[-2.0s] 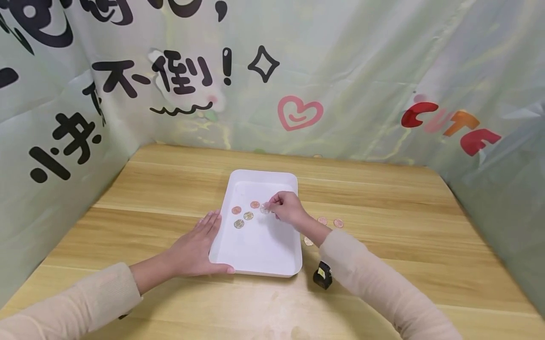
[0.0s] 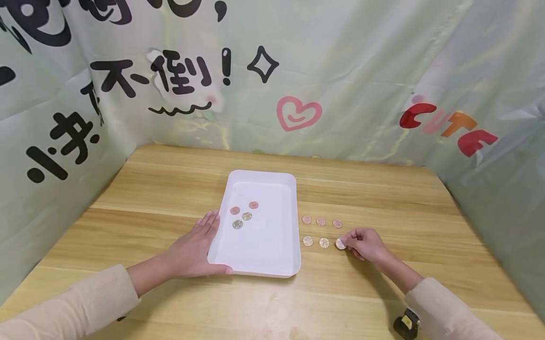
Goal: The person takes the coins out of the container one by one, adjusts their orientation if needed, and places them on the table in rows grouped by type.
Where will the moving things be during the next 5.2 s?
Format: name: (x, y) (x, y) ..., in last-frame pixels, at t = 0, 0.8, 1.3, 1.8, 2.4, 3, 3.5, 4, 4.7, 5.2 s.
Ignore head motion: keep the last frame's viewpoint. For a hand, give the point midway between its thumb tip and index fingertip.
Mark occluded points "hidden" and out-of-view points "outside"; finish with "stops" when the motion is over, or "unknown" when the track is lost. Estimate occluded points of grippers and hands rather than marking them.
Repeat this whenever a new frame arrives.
pale gold coin: (247, 216) (247, 216) (247, 216) (247, 216) (247, 216) (247, 216) (247, 217) (250, 214) (265, 212) (282, 217)
right hand: (348, 243) (349, 243) (334, 221) (302, 207) (267, 207) (251, 216) (252, 217) (257, 212) (272, 212) (290, 216)

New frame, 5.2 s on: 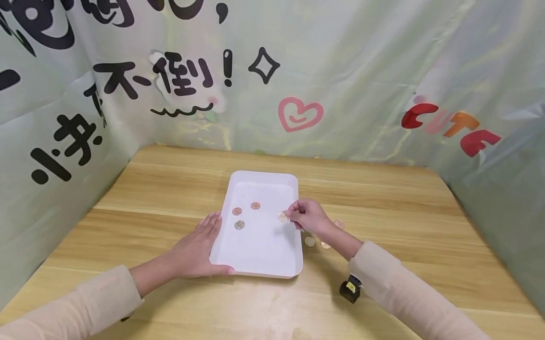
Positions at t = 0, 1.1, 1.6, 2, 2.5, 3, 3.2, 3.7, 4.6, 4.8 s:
pale gold coin: (284, 217) (325, 228) (347, 239) (365, 245) stops
right hand: (292, 216) (334, 228) (356, 240) (373, 247) (375, 249) (373, 242) (366, 232) (339, 218) (286, 214) (276, 212)

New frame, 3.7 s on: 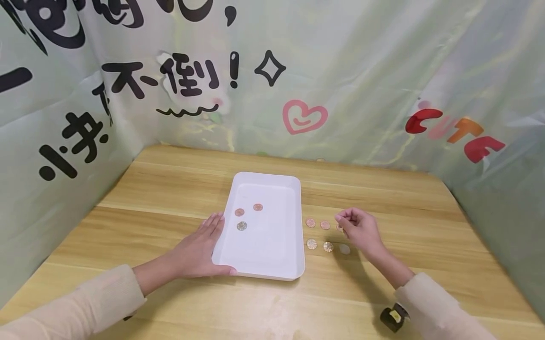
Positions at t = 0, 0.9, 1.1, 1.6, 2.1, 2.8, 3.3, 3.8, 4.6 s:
silver coin: (242, 226) (242, 226) (242, 226) (242, 226) (242, 226) (247, 229) (256, 219) (271, 218) (294, 221)
right hand: (342, 220) (289, 216) (279, 213) (252, 218) (246, 225) (252, 228) (263, 220) (277, 218) (301, 223)

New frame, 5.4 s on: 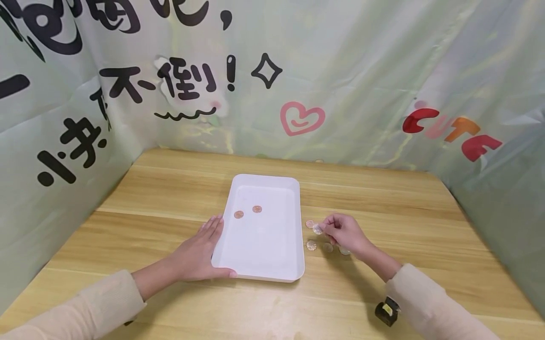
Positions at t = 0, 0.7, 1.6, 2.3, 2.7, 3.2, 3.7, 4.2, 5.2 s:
silver coin: (318, 229) (347, 232) (377, 249) (389, 255) stops
right hand: (326, 229) (356, 235) (387, 252) (400, 260) (401, 260) (389, 244) (364, 230) (338, 219) (280, 189)

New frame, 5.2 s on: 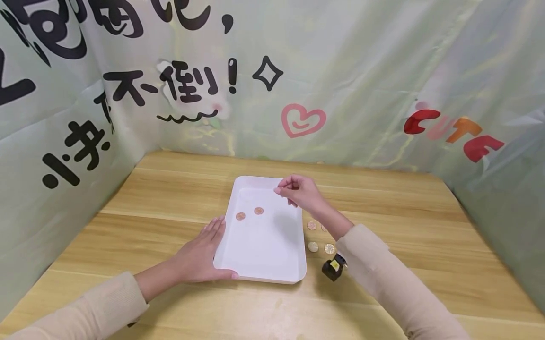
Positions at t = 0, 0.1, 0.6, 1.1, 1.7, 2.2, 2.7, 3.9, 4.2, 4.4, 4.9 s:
copper coin: (240, 216) (240, 216) (240, 216) (240, 216) (240, 216) (242, 214) (246, 203) (283, 210) (298, 213) (310, 217) (331, 223)
right hand: (281, 190) (276, 188) (249, 186) (242, 208) (243, 216) (247, 213) (253, 203) (291, 210) (306, 214) (319, 217) (339, 224)

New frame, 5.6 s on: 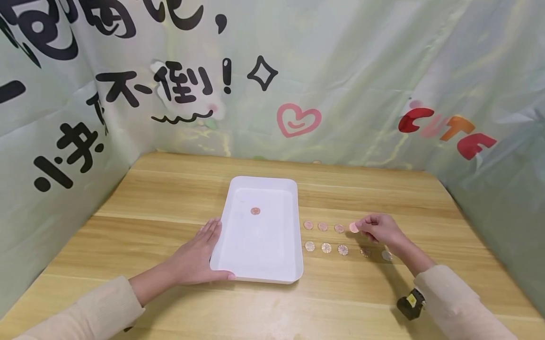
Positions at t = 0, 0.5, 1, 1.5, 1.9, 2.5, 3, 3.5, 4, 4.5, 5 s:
right hand: (363, 228) (370, 233) (372, 233) (365, 221) (346, 208) (307, 188) (277, 176) (261, 189) (259, 207) stops

